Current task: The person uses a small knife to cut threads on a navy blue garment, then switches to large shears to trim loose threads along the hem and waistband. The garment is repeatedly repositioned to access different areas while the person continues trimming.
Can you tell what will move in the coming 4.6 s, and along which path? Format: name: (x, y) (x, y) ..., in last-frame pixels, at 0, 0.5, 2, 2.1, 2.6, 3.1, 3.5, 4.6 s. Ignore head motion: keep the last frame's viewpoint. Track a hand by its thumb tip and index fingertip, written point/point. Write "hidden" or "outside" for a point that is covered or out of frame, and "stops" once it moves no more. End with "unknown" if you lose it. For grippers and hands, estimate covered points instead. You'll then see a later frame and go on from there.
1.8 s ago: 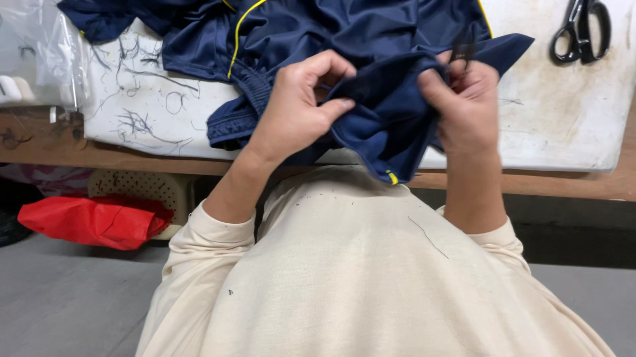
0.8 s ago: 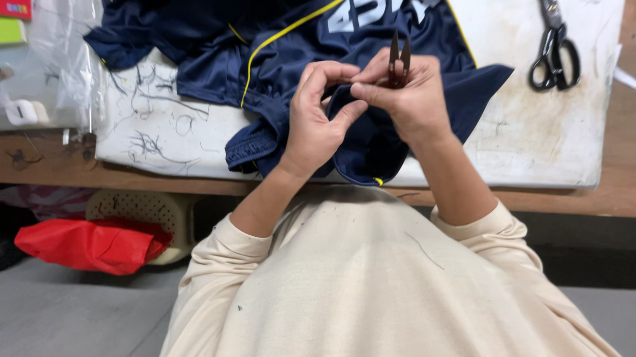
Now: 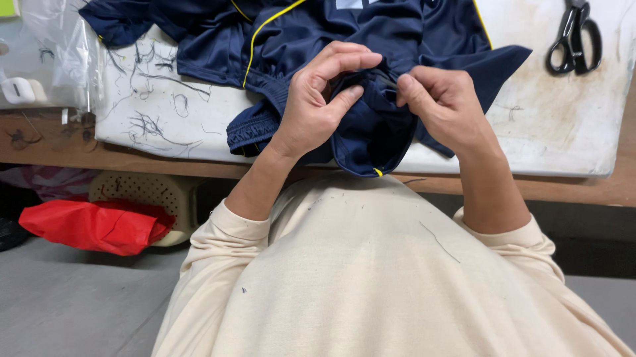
navy track pants with yellow piping: (363, 69) (362, 79) (367, 82) (366, 80) (364, 79) (373, 79) stops
red-handled thread snips: (397, 87) (397, 83) (392, 96) (391, 93) (393, 87) (412, 80) (412, 85) (412, 99)
left hand: (363, 90)/(378, 61) (371, 99)/(387, 73) (377, 101)/(369, 61) (377, 99)/(369, 59) (375, 95)/(368, 55) (375, 97)/(372, 66) (374, 103)/(369, 71) (377, 105)/(371, 61)
right hand: (402, 81)/(403, 105) (399, 81)/(403, 103) (391, 92)/(405, 104) (391, 88)/(406, 101) (396, 75)/(407, 93) (389, 85)/(390, 81) (405, 90)/(415, 90) (406, 99)/(416, 104)

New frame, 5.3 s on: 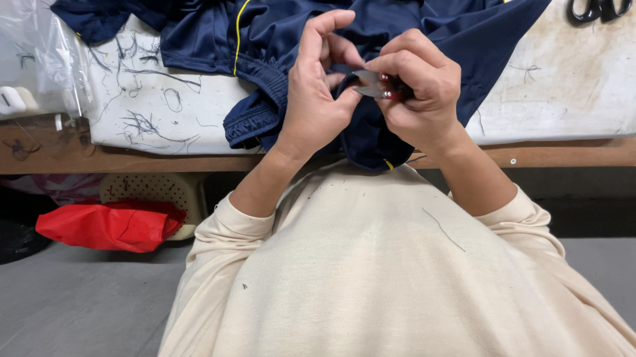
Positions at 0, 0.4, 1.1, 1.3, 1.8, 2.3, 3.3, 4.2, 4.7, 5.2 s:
navy track pants with yellow piping: (368, 50) (362, 53) (371, 59) (367, 54) (377, 55) (375, 46) (361, 57) (365, 56) (360, 77) (362, 71)
red-handled thread snips: (381, 86) (434, 37) (383, 89) (439, 41) (417, 78) (414, 78) (404, 69) (420, 102) (444, 34) hidden
left hand: (363, 86)/(352, 19) (364, 89)/(338, 19) (366, 104)/(359, 47) (373, 99)/(383, 85) (367, 100)/(371, 70) (381, 99)/(372, 57) (375, 106)/(367, 104) (380, 104)/(387, 81) (300, 39)/(270, 3) (355, 105)/(360, 118)
right hand: (374, 78)/(374, 71) (386, 57)/(397, 52) (397, 75)/(390, 73) (403, 65)/(404, 72) (409, 76)/(427, 83) (387, 89)/(402, 74) (376, 88)/(387, 95) (388, 96)/(404, 105) (414, 50)/(426, 57) unknown

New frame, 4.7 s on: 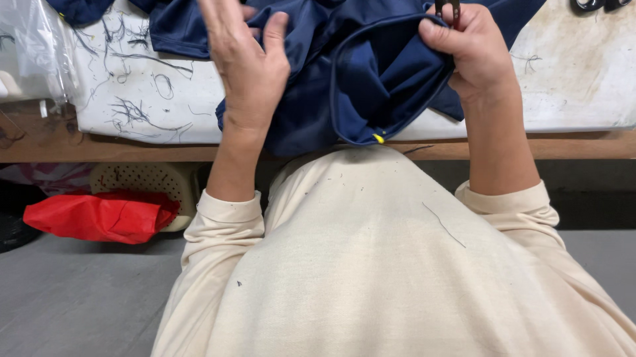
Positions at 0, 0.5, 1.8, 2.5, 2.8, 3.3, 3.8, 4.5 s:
navy track pants with yellow piping: (358, 60) (360, 50) (362, 45) (367, 45) (367, 47) (368, 50) stops
red-handled thread snips: (448, 12) hidden (441, 31) (383, 97) (381, 96) (387, 97) (399, 81) (392, 95)
left hand: (294, 15)/outside (353, 88)/(358, 103) (350, 98)/(333, 36) (350, 98)/(337, 40) (352, 100)/(338, 43) (356, 99)/(345, 43) (359, 100)/(344, 43) (355, 100)/(341, 37)

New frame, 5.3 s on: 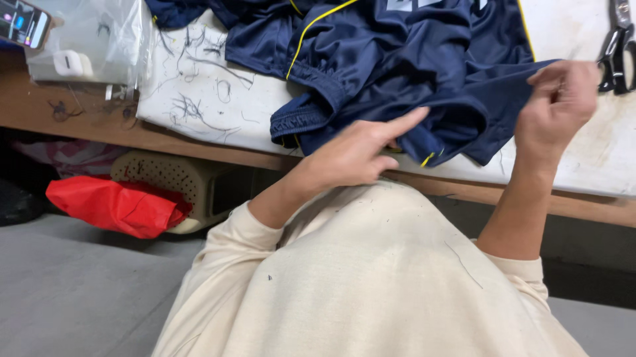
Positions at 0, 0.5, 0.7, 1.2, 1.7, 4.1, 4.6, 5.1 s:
navy track pants with yellow piping: (407, 69) (391, 46) (383, 5) (389, 45) (423, 43) (474, 44) (549, 85) (460, 93)
red-handled thread snips: (476, 97) (499, 82) (524, 109) (558, 147) hidden hidden hidden outside
large black shears: (618, 48) (618, 48) (618, 48) (618, 48) outside (620, 123) stops
left hand: (390, 162)/(423, 91) (337, 29)/outside outside (370, 166)/(392, 144) (405, 30)/(395, 7) (420, 95)/outside (396, 53)/(408, 33) (481, 68)/outside
right hand: (539, 81)/(532, 82) (478, 79)/(479, 70) (492, 41)/(511, 10) (546, 136)/(559, 143) outside outside outside (544, 121)/(549, 114)

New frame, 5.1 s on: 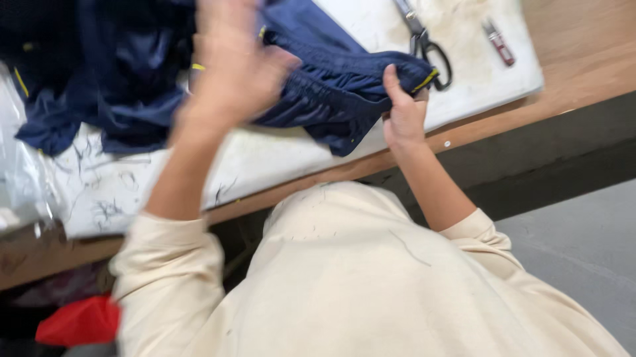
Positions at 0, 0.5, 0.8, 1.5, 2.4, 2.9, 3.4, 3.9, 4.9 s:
navy track pants with yellow piping: (318, 74) (308, 93) (307, 107) (307, 103) (304, 78) (298, 67) stops
large black shears: (422, 42) (422, 42) (422, 42) (422, 42) (414, 39) (330, 94) (339, 102) stops
left hand: (283, 54)/outside (278, 154)/(266, 143) (271, 160)/(282, 148) (272, 162)/(262, 141) (311, 95)/(317, 90) (315, 101)/(315, 91) (307, 105)/(312, 93) (310, 104)/(312, 96) (311, 99)/(314, 88)
right hand: (391, 64)/(396, 55) (368, 125)/(386, 94) (404, 156)/(396, 143) (382, 36)/(386, 41) (426, 89)/(434, 72) (353, 180)/(389, 128) (355, 192)/(395, 132) (354, 187)/(401, 131) (350, 181)/(393, 137)

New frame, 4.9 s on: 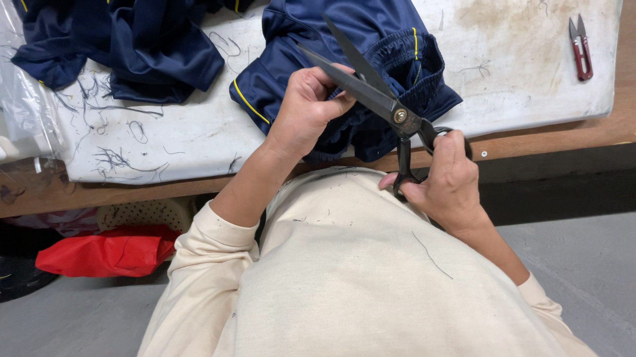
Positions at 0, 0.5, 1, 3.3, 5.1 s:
navy track pants with yellow piping: (348, 60) (347, 61) (356, 61) outside outside
large black shears: (400, 116) (430, 110) (413, 120) outside (406, 1)
navy track pants with yellow piping: hidden hidden hidden outside (265, 92)
left hand: (358, 95)/(364, 84) (363, 99)/(368, 66) (369, 100)/(355, 30) outside (170, 51)/(156, 42)
right hand: (376, 183)/(431, 148) (387, 184)/(444, 139) (388, 183)/(453, 150) (459, 20)/(456, 13) outside

